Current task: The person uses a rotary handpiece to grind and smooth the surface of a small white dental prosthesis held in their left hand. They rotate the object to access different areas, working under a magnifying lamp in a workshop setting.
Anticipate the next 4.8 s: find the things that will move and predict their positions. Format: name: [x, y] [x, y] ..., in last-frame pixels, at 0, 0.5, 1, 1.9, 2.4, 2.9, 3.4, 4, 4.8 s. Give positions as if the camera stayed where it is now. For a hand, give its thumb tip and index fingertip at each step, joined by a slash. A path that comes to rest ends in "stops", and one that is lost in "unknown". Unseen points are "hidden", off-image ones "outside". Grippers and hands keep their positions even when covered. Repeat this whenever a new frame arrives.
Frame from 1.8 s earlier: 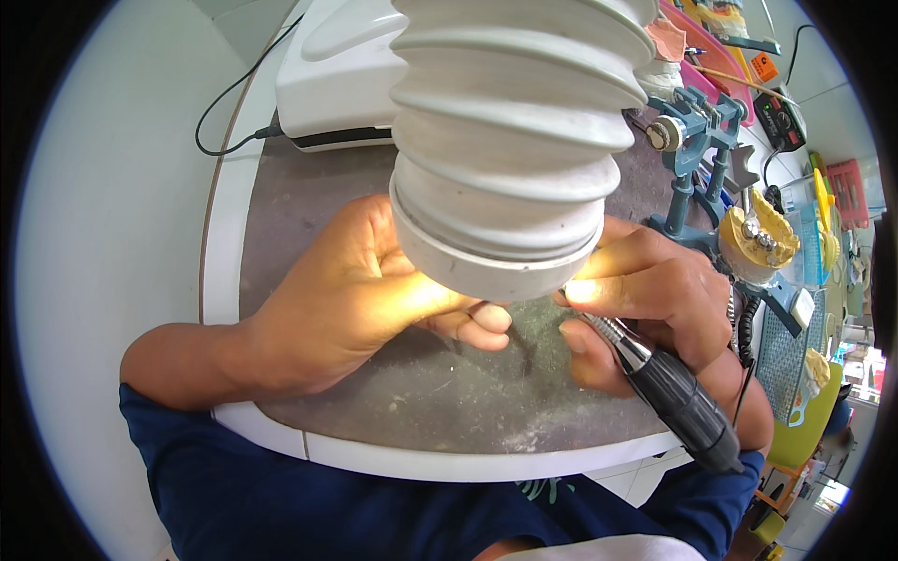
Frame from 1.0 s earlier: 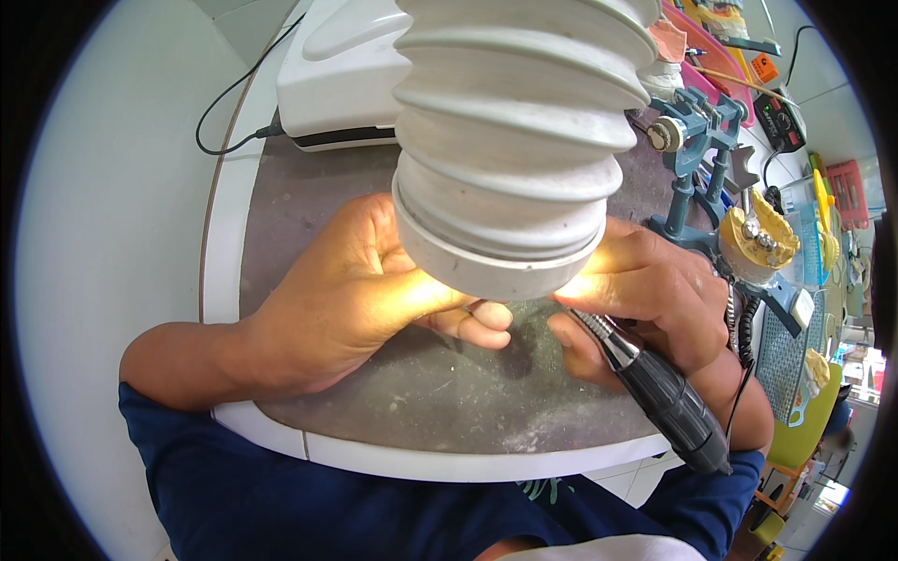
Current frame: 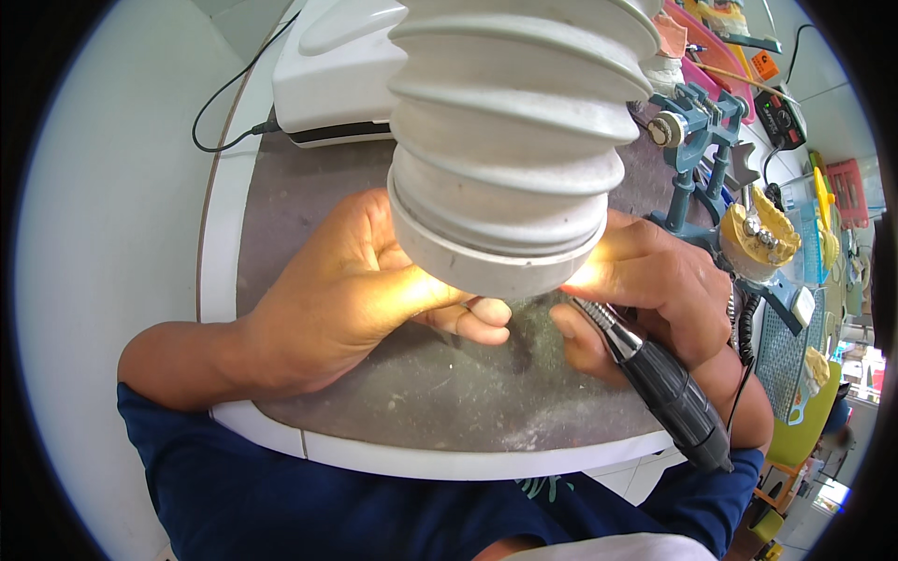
left hand: [488, 273]/[511, 222] [486, 268]/[511, 217] [493, 269]/[514, 213] [491, 267]/[516, 220] [491, 271]/[513, 220] [493, 263]/[523, 223] [494, 263]/[520, 220] [494, 262]/[521, 223] [467, 241]/[504, 222]

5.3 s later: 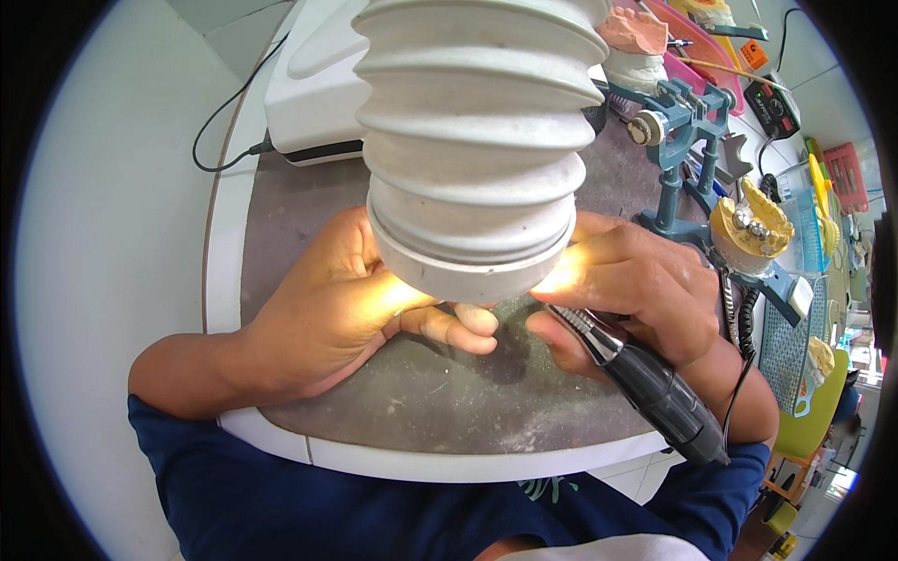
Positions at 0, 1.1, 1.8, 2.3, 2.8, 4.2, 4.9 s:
black rotary handpiece: [645, 381] [663, 392] [637, 386] [633, 385] [632, 388] [628, 387] [636, 385]
left hand: [457, 250]/[496, 241] [491, 297]/[508, 248] [492, 307]/[500, 238] [472, 279]/[493, 238] [480, 300]/[499, 231] stops
right hand: [534, 317]/[558, 278] [572, 322]/[592, 288] [545, 327]/[567, 294] [543, 321]/[555, 287] [543, 324]/[551, 290] [540, 327]/[543, 295] [541, 317]/[549, 290]

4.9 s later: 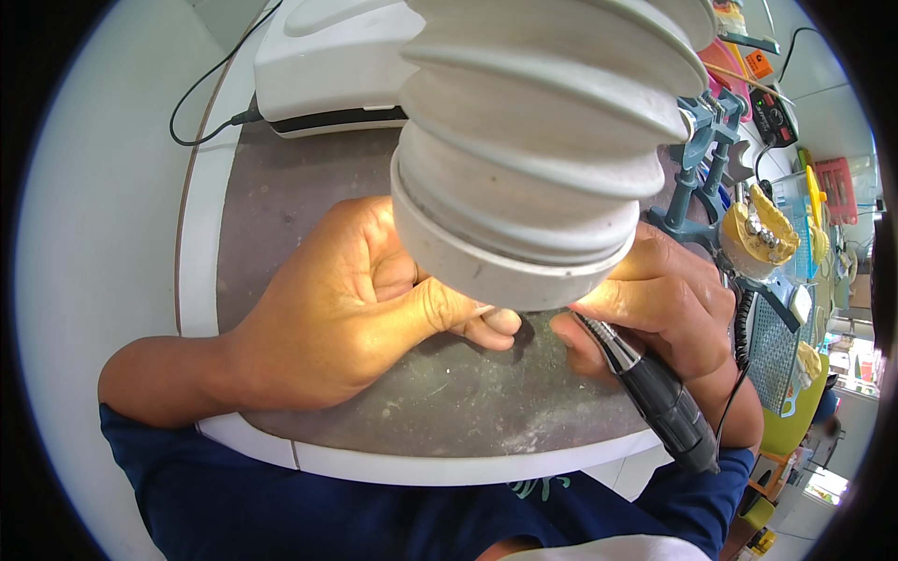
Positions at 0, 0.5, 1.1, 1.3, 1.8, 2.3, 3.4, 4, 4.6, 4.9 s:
black rotary handpiece: [652, 388] [652, 388] [654, 389] [655, 389] [658, 385] [658, 383] [659, 387] [656, 392] [656, 390] [669, 396]
left hand: [489, 295]/[510, 229] [497, 298]/[516, 234] [490, 298]/[511, 229] [488, 297]/[508, 225] [486, 285]/[508, 218] [477, 285]/[502, 213] [481, 294]/[504, 214] [480, 297]/[504, 217] stops
right hand: [552, 315]/[570, 288] [550, 319]/[572, 287] [555, 318]/[572, 289] [554, 318]/[573, 287] [554, 319]/[581, 282] [552, 315]/[582, 279] [553, 320]/[580, 283] [551, 326]/[581, 286] [555, 316]/[586, 286] [559, 333]/[596, 293]

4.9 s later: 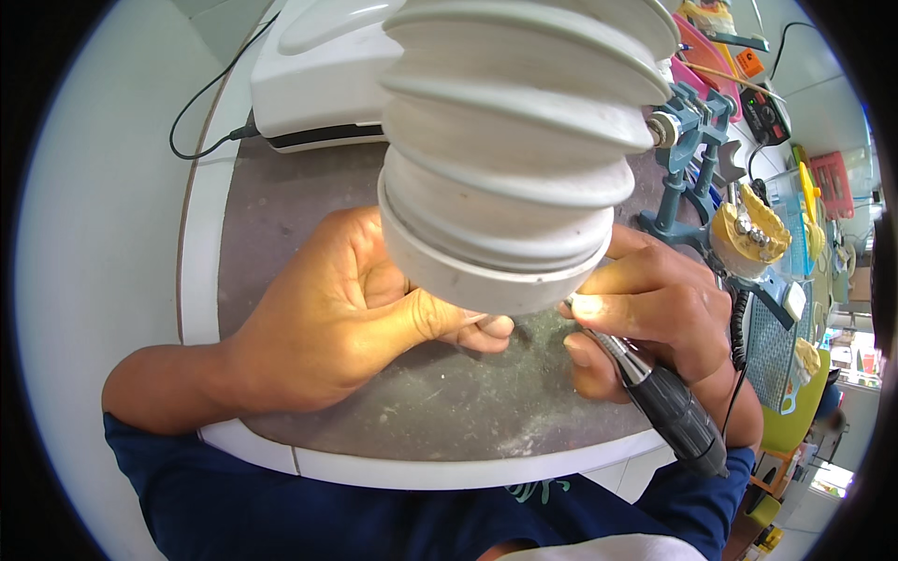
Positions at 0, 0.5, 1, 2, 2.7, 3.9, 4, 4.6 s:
right hand: [550, 337]/[583, 297] [542, 334]/[572, 301] [544, 338]/[573, 303] [541, 353]/[573, 312] [538, 342]/[568, 302] [545, 319]/[570, 294] [544, 321]/[569, 296] [552, 336]/[589, 300]

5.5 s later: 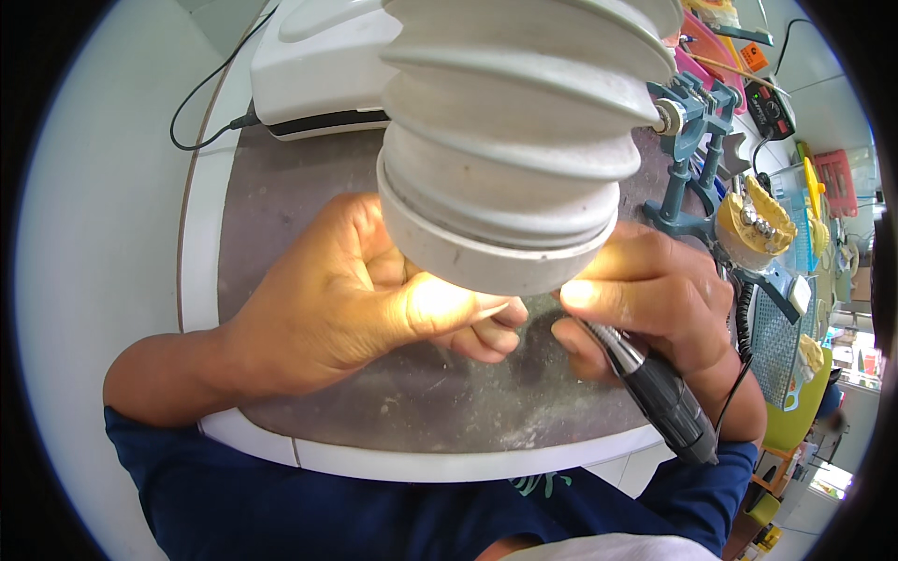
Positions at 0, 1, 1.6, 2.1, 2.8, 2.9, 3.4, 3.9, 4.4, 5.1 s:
black rotary handpiece: [651, 381] [662, 375] [666, 371] [663, 376] [647, 384] stops
small white dental prosthesis: hidden [519, 277] [501, 256] [507, 264] [477, 278] [475, 276] [472, 277] [474, 281] stops
left hand: [479, 289]/[508, 233] [512, 291]/[515, 244] [515, 240]/[521, 214] [508, 242]/[523, 215] [502, 232]/[512, 215] [500, 232]/[512, 215] [497, 225]/[516, 214] [495, 249]/[516, 236] [498, 249]/[513, 212] [489, 283]/[513, 219]
right hand: [546, 324]/[579, 286] [565, 304]/[606, 271] [587, 286]/[624, 257] [566, 300]/[601, 267] [547, 305]/[569, 283] [546, 304]/[566, 283] [542, 302]/[561, 273] [539, 313]/[563, 286] [548, 302]/[570, 276] [538, 307]/[566, 281]

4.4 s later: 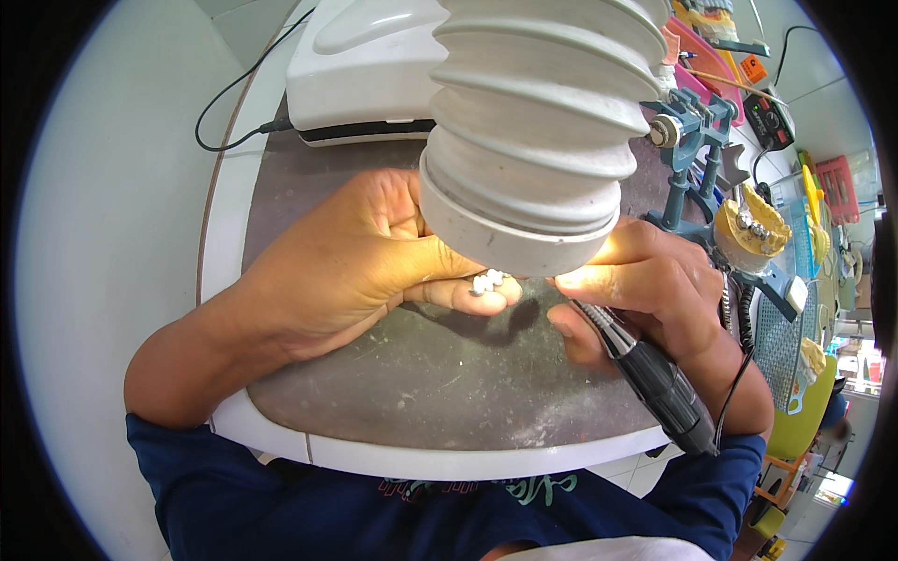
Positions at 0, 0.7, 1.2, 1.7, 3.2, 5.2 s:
left hand: [505, 250]/[519, 221] [497, 281]/[519, 226] [494, 290]/[517, 227] [500, 283]/[519, 228] [498, 285]/[512, 209] [499, 291]/[518, 214]

